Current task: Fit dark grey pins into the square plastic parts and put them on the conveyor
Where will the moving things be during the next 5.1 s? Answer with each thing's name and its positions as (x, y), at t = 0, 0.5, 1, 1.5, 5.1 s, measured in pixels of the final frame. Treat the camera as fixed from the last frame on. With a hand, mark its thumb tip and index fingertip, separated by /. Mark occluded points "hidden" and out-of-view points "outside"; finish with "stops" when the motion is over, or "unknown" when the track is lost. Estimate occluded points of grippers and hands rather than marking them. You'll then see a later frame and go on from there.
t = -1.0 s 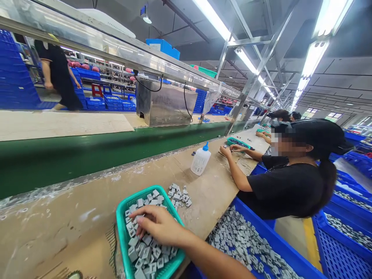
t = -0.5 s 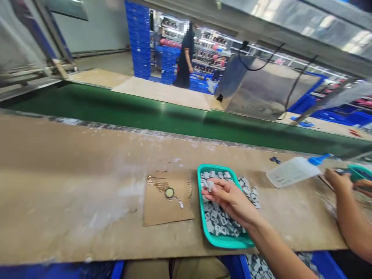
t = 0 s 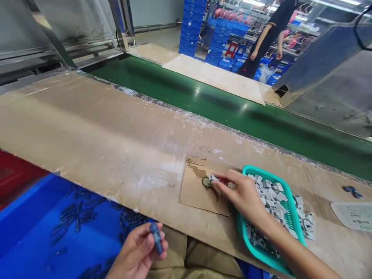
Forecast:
light grey square plastic part: (214, 179) (205, 180) (205, 180) (213, 176) (292, 150)
dark grey pin: (156, 237) (178, 222) (185, 220) (190, 210) (292, 153)
left hand: (166, 238)/(161, 229) (174, 223)/(175, 217) (183, 228)/(180, 213) (197, 220)/(192, 202) (132, 238)/(130, 225)
right hand: (215, 181)/(212, 176) (210, 183)/(207, 179) (210, 184)/(207, 180) (217, 178)/(216, 176) (258, 189)/(251, 185)

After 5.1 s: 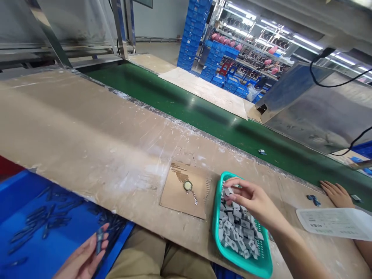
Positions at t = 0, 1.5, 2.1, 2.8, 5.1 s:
light grey square plastic part: (228, 191) (189, 185) (187, 187) (189, 186) (273, 159)
dark grey pin: (99, 239) (178, 224) (188, 222) (190, 222) (270, 160)
left hand: (106, 240)/(107, 229) (167, 220)/(170, 215) (173, 218)/(176, 209) (174, 218)/(178, 212) (99, 253)/(97, 255)
right hand: (229, 193)/(225, 190) (192, 188)/(197, 174) (190, 189)/(194, 180) (191, 189)/(195, 181) (234, 211)/(231, 204)

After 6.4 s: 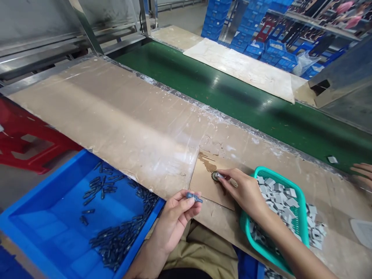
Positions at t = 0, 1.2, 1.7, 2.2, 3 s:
light grey square plastic part: (218, 176) (224, 194) (278, 172) (325, 152) (325, 152)
dark grey pin: (194, 198) (218, 194) (274, 173) (324, 155) (324, 155)
left hand: (194, 198)/(193, 194) (225, 205)/(219, 196) unknown
right hand: (222, 178)/(217, 173) (227, 200)/(228, 187) unknown

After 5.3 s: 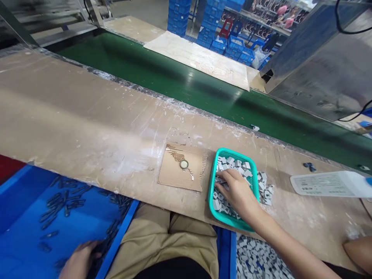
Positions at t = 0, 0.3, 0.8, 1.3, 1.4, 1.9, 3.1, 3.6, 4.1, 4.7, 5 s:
light grey square plastic part: hidden (218, 178) (185, 165) (170, 167) (171, 164) (152, 205) (235, 121) (248, 126) (248, 126) (248, 126) hidden
dark grey pin: hidden hidden (103, 227) (119, 221) (120, 220) (147, 203) (232, 120) (246, 124) (246, 124) (246, 124) hidden
light grey square plastic part: hidden hidden hidden hidden hidden hidden hidden hidden (230, 169) (182, 165) (180, 166)
dark grey pin: hidden hidden hidden hidden hidden hidden hidden hidden (87, 231) (142, 215) (151, 212)
left hand: (100, 250)/(105, 244) (95, 248)/(96, 248) (117, 224)/(113, 215) (139, 224)/(133, 223) (144, 222)/(148, 210) (182, 210)/(178, 193) unknown
right hand: (217, 183)/(214, 178) (220, 180)/(218, 176) (194, 167)/(195, 161) (184, 167)/(181, 165) (185, 167)/(185, 162) (185, 208)/(186, 199) (235, 123)/(238, 120) (225, 183)/(219, 179) (232, 167)/(225, 166) (182, 167)/(182, 164) (182, 167)/(182, 163)

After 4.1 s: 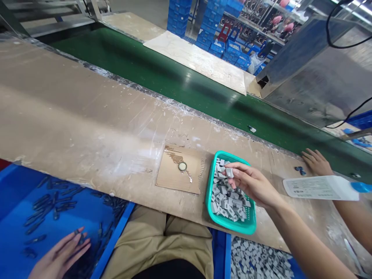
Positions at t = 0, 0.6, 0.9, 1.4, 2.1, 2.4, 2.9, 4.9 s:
light grey square plastic part: (229, 172) (181, 168) (180, 168) (187, 193) (181, 167) (180, 168) (187, 184) (252, 133)
dark grey pin: (81, 237) (140, 219) (149, 216) (183, 204) (155, 219) (161, 213) (183, 196) (250, 134)
left hand: (80, 226)/(81, 231) (137, 221)/(141, 217) (145, 219)/(146, 216) (163, 217)/(166, 211) (136, 214)/(145, 217) (152, 221)/(148, 203) (174, 206)/(169, 191) unknown
right hand: (231, 171)/(224, 169) (181, 169)/(181, 166) (181, 170)/(181, 165) (186, 189)/(187, 185) (184, 169)/(182, 165) (183, 170)/(181, 167) (186, 185)/(186, 179) (221, 169)/(215, 162)

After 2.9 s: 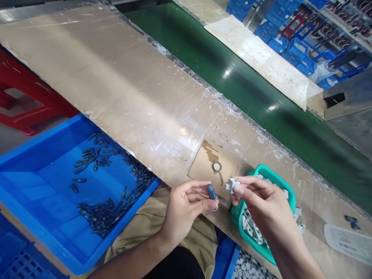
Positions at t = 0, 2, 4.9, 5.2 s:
light grey square plastic part: (233, 186) (338, 159) (338, 159) hidden
dark grey pin: (212, 194) (333, 159) (333, 159) hidden
light grey square plastic part: hidden (270, 183) (330, 160) (330, 160)
right hand: (234, 187)/(233, 181) (272, 184)/(261, 173) (259, 194)/(259, 195) (257, 195)/(258, 197)

